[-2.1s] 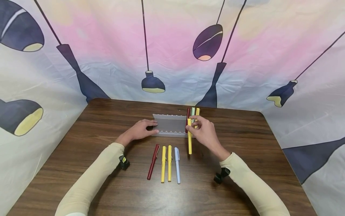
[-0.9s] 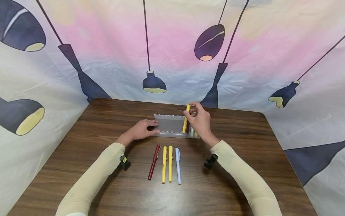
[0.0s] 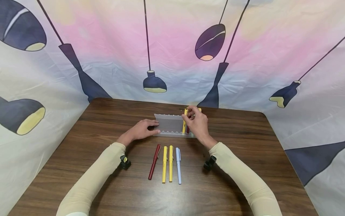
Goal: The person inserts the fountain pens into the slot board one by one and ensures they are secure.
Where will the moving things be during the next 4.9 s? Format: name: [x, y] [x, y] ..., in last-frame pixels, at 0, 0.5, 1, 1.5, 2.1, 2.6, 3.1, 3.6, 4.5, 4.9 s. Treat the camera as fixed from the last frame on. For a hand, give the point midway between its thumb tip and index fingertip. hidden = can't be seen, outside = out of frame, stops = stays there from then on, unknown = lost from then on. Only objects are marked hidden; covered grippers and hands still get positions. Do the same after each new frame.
right hand: [180, 112] [180, 112] [181, 112] [181, 111] [183, 115] [183, 125] [178, 140] [174, 149] [170, 153] [170, 153]

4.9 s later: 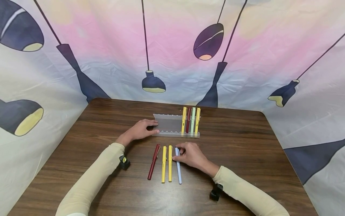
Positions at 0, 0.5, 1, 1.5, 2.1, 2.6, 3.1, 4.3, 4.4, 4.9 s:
light blue fountain pen: [178, 165] [180, 165] [182, 163] [184, 156] [184, 147] [183, 138] [181, 129] [180, 120] stops
right hand: [169, 153] [170, 154] [174, 151] [176, 144] [178, 134] [178, 125] [178, 118] [176, 112] [176, 112] [174, 115]

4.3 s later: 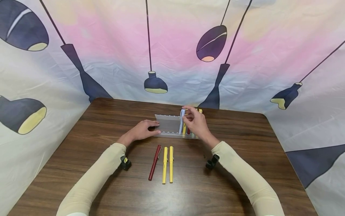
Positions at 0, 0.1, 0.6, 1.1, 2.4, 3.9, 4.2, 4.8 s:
right hand: [178, 113] [178, 113] [176, 116] [176, 114] [179, 118] [166, 150] stops

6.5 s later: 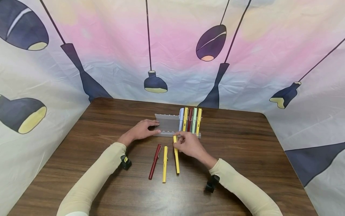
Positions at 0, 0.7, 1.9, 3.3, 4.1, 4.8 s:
yellow fountain pen: [176, 155] [177, 145] [177, 130] [177, 120] stops
right hand: [170, 142] [171, 131] [172, 117] [172, 111] stops

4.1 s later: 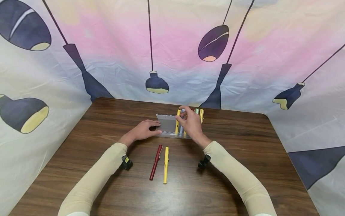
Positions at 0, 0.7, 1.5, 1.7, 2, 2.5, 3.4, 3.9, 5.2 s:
right hand: [173, 112] [173, 112] [176, 116] [176, 120] [173, 128] [166, 143] [161, 151] [160, 152] [164, 151]

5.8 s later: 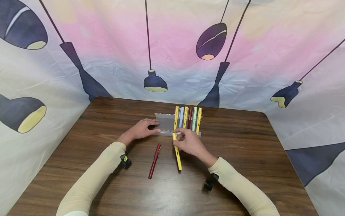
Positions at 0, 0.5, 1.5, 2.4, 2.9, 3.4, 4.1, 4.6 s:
yellow fountain pen: [177, 152] [177, 142] [175, 126] [173, 117] stops
right hand: [169, 138] [169, 129] [169, 113] [168, 107] [167, 109] stops

